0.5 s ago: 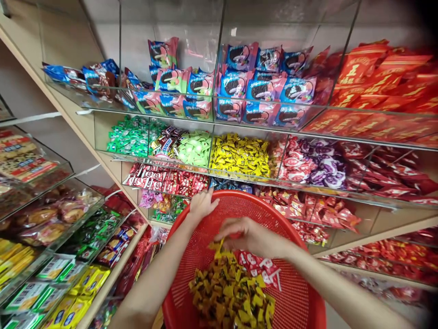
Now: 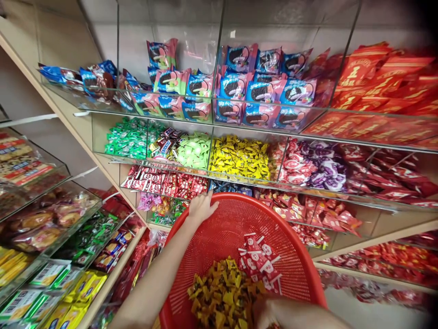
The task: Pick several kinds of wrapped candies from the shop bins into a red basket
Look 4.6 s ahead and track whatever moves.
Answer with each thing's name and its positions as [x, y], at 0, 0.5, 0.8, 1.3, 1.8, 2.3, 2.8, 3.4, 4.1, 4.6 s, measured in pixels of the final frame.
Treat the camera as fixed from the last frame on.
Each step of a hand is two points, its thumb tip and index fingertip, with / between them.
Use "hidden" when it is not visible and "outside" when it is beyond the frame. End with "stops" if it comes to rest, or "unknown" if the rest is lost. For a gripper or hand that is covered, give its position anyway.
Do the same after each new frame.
red plastic basket: [240, 268] [238, 252] [237, 246] [236, 241] [235, 236] [235, 236] [237, 238] [237, 241] [238, 243] [238, 245]
right hand: outside [248, 305]/[241, 314] [248, 184]/[240, 184] [262, 170]/[250, 163] [244, 175]/[241, 165] [242, 169]/[243, 160] [240, 174]/[234, 161] [243, 172]/[239, 159] [254, 175]/[245, 170] [251, 165]/[244, 159]

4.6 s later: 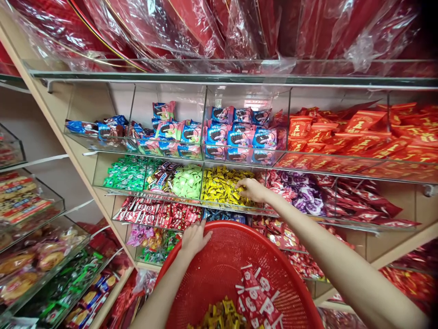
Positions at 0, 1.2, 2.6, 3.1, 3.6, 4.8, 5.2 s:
red plastic basket: [235, 281] [239, 314] [238, 311] [239, 297] [237, 292] stops
right hand: [241, 194]/[235, 189] outside outside/[222, 328] [232, 194]/[232, 190] [225, 204]/[229, 192] [233, 204]/[232, 196] [233, 204]/[229, 198]

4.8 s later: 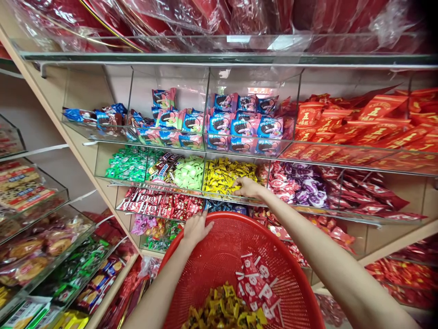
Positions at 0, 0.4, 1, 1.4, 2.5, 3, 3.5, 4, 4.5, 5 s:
red plastic basket: [237, 278] [238, 277] [237, 278] [238, 283] [238, 297] stops
right hand: [234, 196]/[233, 187] [235, 195]/[230, 190] [228, 191]/[233, 191] [236, 177]/[238, 176] outside/[188, 328] outside outside/[190, 314] outside/[192, 302] [210, 282]/[209, 269] [214, 287]/[214, 278]

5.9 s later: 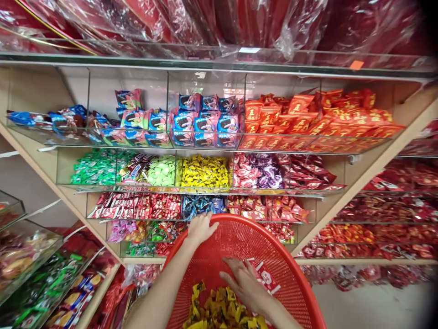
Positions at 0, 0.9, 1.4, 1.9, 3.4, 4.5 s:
red plastic basket: [241, 278] [255, 266] [258, 258] [257, 252] [253, 248] [261, 269]
handful of pink and white wrapped candies: hidden hidden hidden hidden [245, 170] [247, 230]
left hand: [218, 222]/[212, 216] [232, 218]/[226, 212] stops
right hand: [223, 273]/[221, 259] [238, 273]/[237, 259] [247, 276]/[240, 261] [252, 271]/[244, 257] [238, 174]/[243, 164] [248, 242]/[239, 223]

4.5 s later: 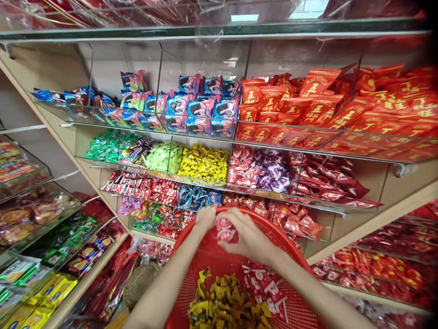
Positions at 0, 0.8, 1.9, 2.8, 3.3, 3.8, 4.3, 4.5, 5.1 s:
red plastic basket: [243, 274] [244, 275] [243, 261] [241, 254] [243, 257] [243, 260] [242, 270] stops
handful of pink and white wrapped candies: [225, 230] [207, 272] [209, 276] [209, 273] [208, 274] [208, 274] [208, 272] [207, 274] [210, 276]
handful of pink and white wrapped candies: hidden hidden hidden [245, 176] [246, 175] [249, 177] [220, 246] [210, 256] [202, 261]
right hand: [223, 243]/[219, 221] [206, 284]/[203, 265] [210, 273]/[201, 249] [245, 188]/[241, 172] [243, 183]/[242, 175] [246, 182]/[247, 174] [220, 258]/[218, 246] [210, 269]/[209, 254] [204, 276]/[198, 250]

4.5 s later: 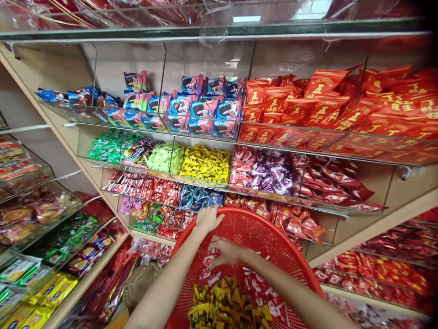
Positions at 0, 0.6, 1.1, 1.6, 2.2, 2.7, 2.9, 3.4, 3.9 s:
red plastic basket: [245, 274] [245, 275] [246, 274] [246, 272] [241, 254] [239, 247] stops
handful of pink and white wrapped candies: [211, 259] [203, 263] [202, 263] [200, 271] [201, 271] [203, 266] stops
right hand: [211, 271]/[210, 257] [205, 279]/[199, 252] [207, 275]/[205, 249] [202, 291]/[201, 263] [245, 176]/[242, 173] [233, 155]/[238, 151] [233, 159]/[235, 152] [236, 156]/[235, 151] unknown

